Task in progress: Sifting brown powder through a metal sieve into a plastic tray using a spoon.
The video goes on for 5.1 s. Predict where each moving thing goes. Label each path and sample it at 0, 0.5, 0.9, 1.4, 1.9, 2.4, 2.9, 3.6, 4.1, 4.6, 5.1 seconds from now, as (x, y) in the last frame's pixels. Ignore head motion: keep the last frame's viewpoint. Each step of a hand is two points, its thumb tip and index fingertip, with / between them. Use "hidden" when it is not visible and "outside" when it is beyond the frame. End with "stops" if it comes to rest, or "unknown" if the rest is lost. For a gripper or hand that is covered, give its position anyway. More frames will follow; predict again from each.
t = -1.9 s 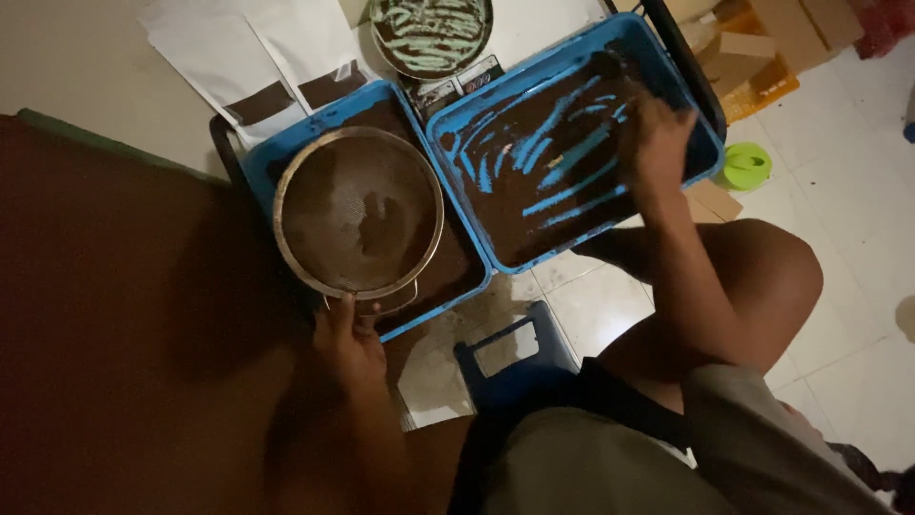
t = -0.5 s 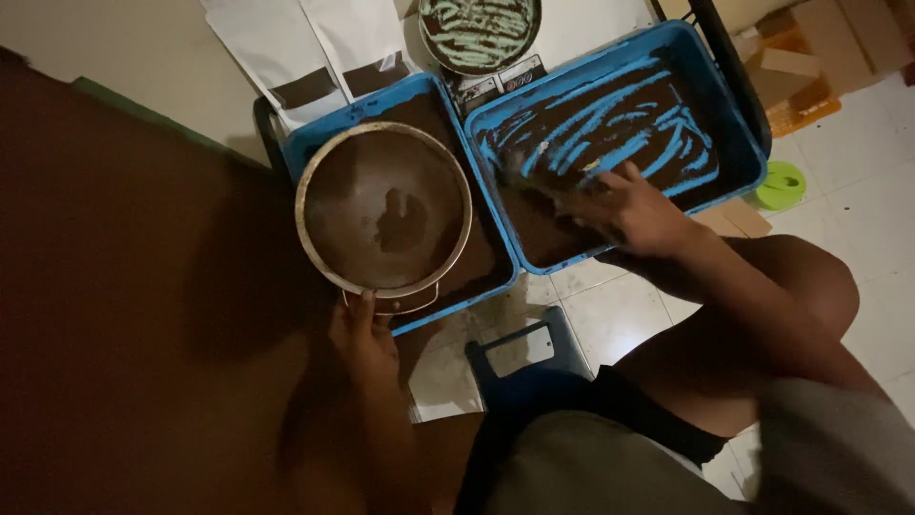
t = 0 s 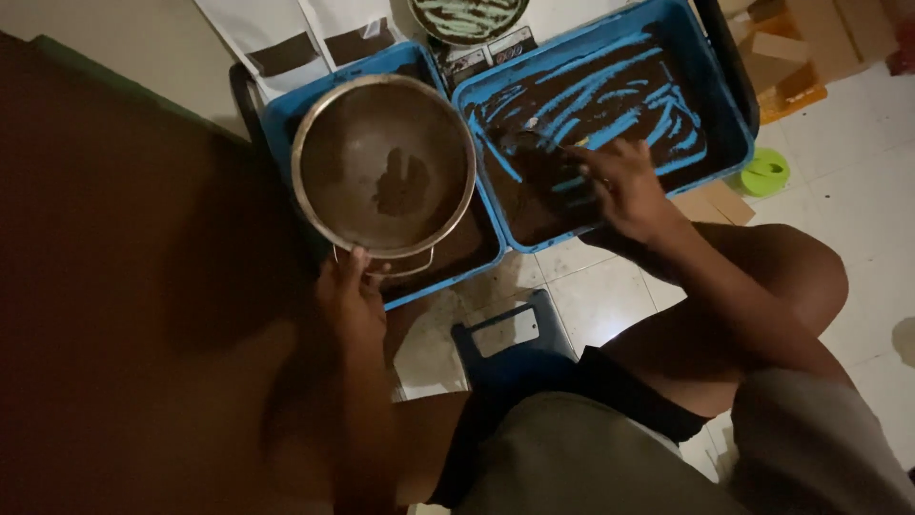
round metal sieve: (383, 166) (360, 144) (346, 179) (371, 178) (382, 184) (377, 185) (375, 181) (377, 175) (394, 180) (370, 171) (383, 176)
metal spoon: (550, 147) (573, 188) (571, 211) (542, 227) (585, 166) (429, 139) (420, 173) (435, 146) (420, 138) (407, 165) (401, 150)
left hand: (357, 249)/(348, 252) (331, 217)/(320, 220) (324, 261)/(315, 267) (346, 259)/(338, 273) (352, 262)/(350, 254) (351, 256)/(347, 268) (346, 253)/(342, 262) (345, 248)/(342, 253) (345, 271)/(349, 257) (330, 286)/(336, 274) (334, 291)/(341, 275)
right hand: (583, 175)/(567, 154) (623, 228)/(607, 198) (612, 239)/(604, 226) (552, 268)/(555, 248) (631, 150)/(628, 178) (517, 132)/(524, 133) (450, 219)/(467, 214) (491, 192)/(486, 169) (461, 155)/(460, 154) (460, 178)/(465, 173) (449, 163)/(426, 157)

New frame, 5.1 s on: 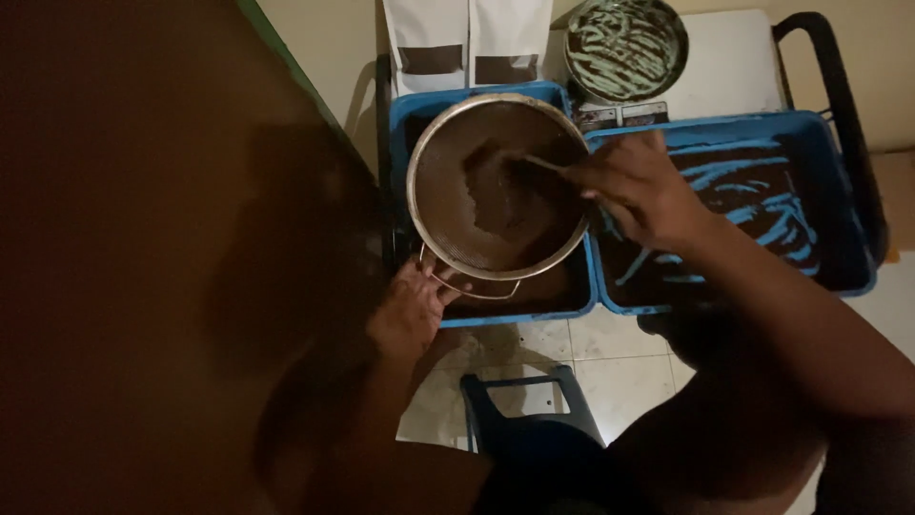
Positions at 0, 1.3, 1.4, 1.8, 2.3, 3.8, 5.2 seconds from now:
round metal sieve: (499, 187) (514, 205) (516, 203) (503, 198) (511, 189) (507, 192) (499, 202)
metal spoon: (540, 163) (582, 185) (587, 185) (576, 191) (595, 188) (610, 185) (541, 201)
left hand: (410, 285)/(419, 272) (403, 298)/(420, 292) (404, 296)/(422, 292) (403, 297)/(417, 288) (388, 306)/(417, 283) (384, 288)/(420, 274) (395, 295)/(414, 283)
right hand: (584, 190)/(563, 177) (694, 237)/(651, 206) (697, 236)/(653, 204) (673, 247)/(632, 215) (709, 249)/(661, 213) (722, 238)/(675, 201) (583, 237)/(577, 230)

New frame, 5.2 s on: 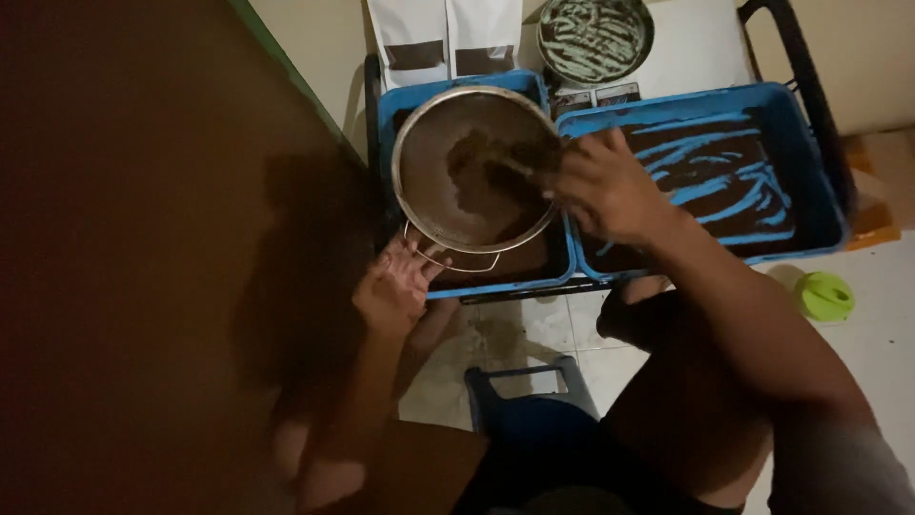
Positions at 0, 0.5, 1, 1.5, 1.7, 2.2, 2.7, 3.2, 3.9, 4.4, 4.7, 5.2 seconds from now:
round metal sieve: (478, 170) (474, 166) (491, 166) (475, 158) (484, 153) (466, 149) (478, 163) (488, 167) (491, 169) (496, 172) (486, 170) (487, 169)
metal spoon: (515, 166) (518, 142) (543, 146) (539, 151) (539, 151) (539, 151) (539, 151) (523, 119) (529, 140) (535, 130) (524, 188) (566, 148)
left hand: (384, 261)/(402, 251) (379, 258)/(402, 245) (392, 255)/(414, 249) (380, 258)/(387, 264) (383, 252)/(402, 242) (370, 252)/(394, 236) (382, 269)/(399, 257) (391, 267)/(409, 260) (400, 264)/(420, 252) (404, 267)/(422, 251) (399, 266)/(420, 257) (403, 265)/(423, 240)
right hand: (552, 194)/(547, 188) (565, 178)/(556, 164) (576, 147)/(571, 132) (660, 368)/(676, 385) (634, 334)/(626, 308) (647, 340)/(642, 313) (589, 189)/(595, 131) (560, 158)/(550, 152) (579, 176)/(549, 162) (589, 174)/(563, 163) (571, 217)/(556, 219) (642, 171)/(617, 165)

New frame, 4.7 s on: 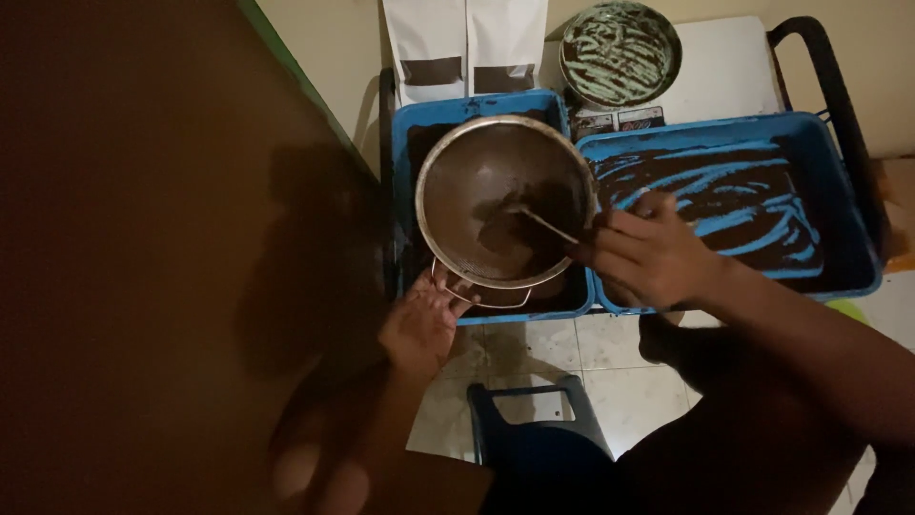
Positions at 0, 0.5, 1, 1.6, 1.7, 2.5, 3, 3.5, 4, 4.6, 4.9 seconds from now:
round metal sieve: (505, 202) (505, 199) (526, 206) (522, 205) (524, 203) (524, 203) (540, 196) (522, 191) (518, 197) (499, 198) (511, 202)
metal spoon: (546, 225) (590, 182) (562, 235) (570, 181) (587, 165) (603, 142) (585, 170) (576, 180) (576, 180) (553, 176) (543, 192)
left hand: (411, 300)/(432, 289) (415, 297)/(436, 270) (438, 321)/(461, 293) (425, 308)/(447, 292) (424, 307)/(446, 289) (423, 304)/(446, 289) (447, 304)/(468, 289) (435, 303)/(459, 276) (423, 311)/(446, 289) (413, 317)/(434, 299) (426, 317)/(447, 298)
right hand: (597, 262)/(579, 260) (672, 212)/(646, 206) (582, 260)/(587, 255) (627, 238)/(619, 231) (643, 220)/(625, 207) (683, 186)/(652, 154) (630, 170)/(619, 151) (799, 239)/(784, 242) (786, 355)/(771, 341) (593, 161)/(593, 150) (564, 198)/(567, 197)

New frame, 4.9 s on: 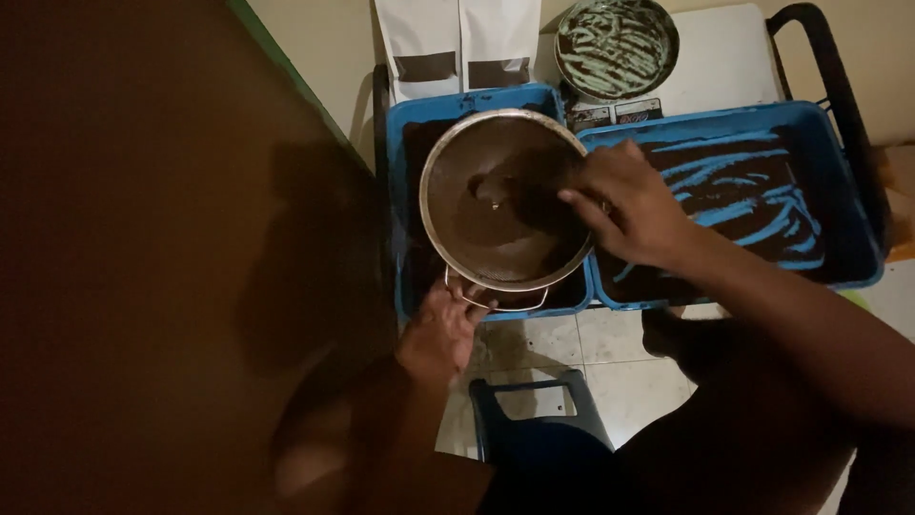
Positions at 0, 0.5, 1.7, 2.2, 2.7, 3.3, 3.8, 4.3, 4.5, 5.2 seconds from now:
round metal sieve: (509, 200) (500, 201) (491, 196) (494, 196) (503, 199) (517, 203) (493, 196) (503, 200) stops
metal spoon: (540, 190) (530, 168) (547, 169) (526, 183) (578, 207) (547, 159) (546, 215) (551, 166) (537, 210) (540, 189)
left hand: (425, 317)/(446, 299) (415, 318)/(439, 300) (423, 314)/(442, 294) (420, 311)/(439, 296) stops
right hand: (561, 196)/(565, 195) (584, 210)/(551, 194) (589, 211)/(579, 197) (585, 213)/(551, 209) (637, 215)/(613, 203) (617, 205)/(581, 184) (626, 248)/(585, 231) (615, 213)/(583, 194) (586, 231)/(573, 233) (593, 225)/(572, 214)

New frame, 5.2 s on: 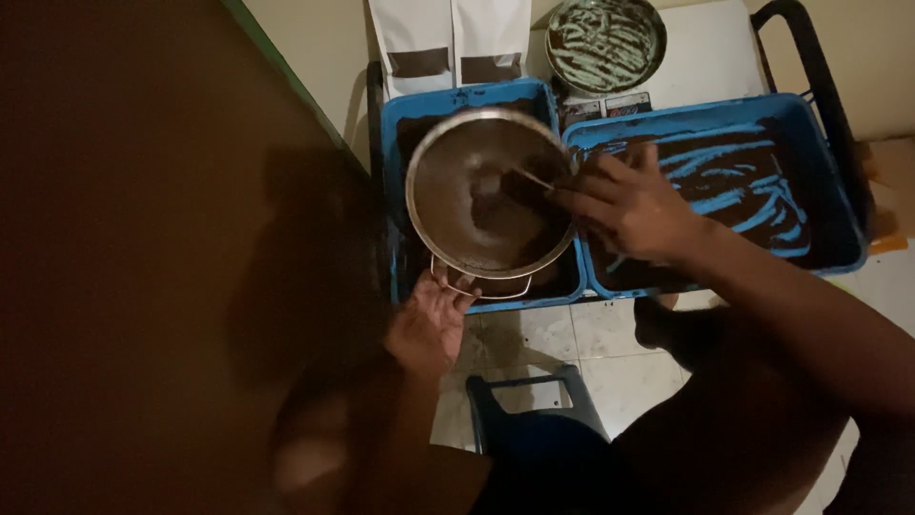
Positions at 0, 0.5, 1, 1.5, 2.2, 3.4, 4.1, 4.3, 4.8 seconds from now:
round metal sieve: (492, 193) (499, 194) (493, 190) (513, 197) (500, 194) stops
metal spoon: (530, 179) (540, 194) (548, 188) (543, 164) (545, 195) (546, 177) (555, 168) (567, 155) (553, 196)
right hand: (582, 214)/(562, 203) (584, 208)/(562, 203) (611, 208)/(603, 209) (604, 184)/(574, 187) (611, 219)/(586, 216) (607, 199)/(584, 205) (601, 202)/(585, 192) (614, 192)/(596, 184) (599, 219)/(584, 214)

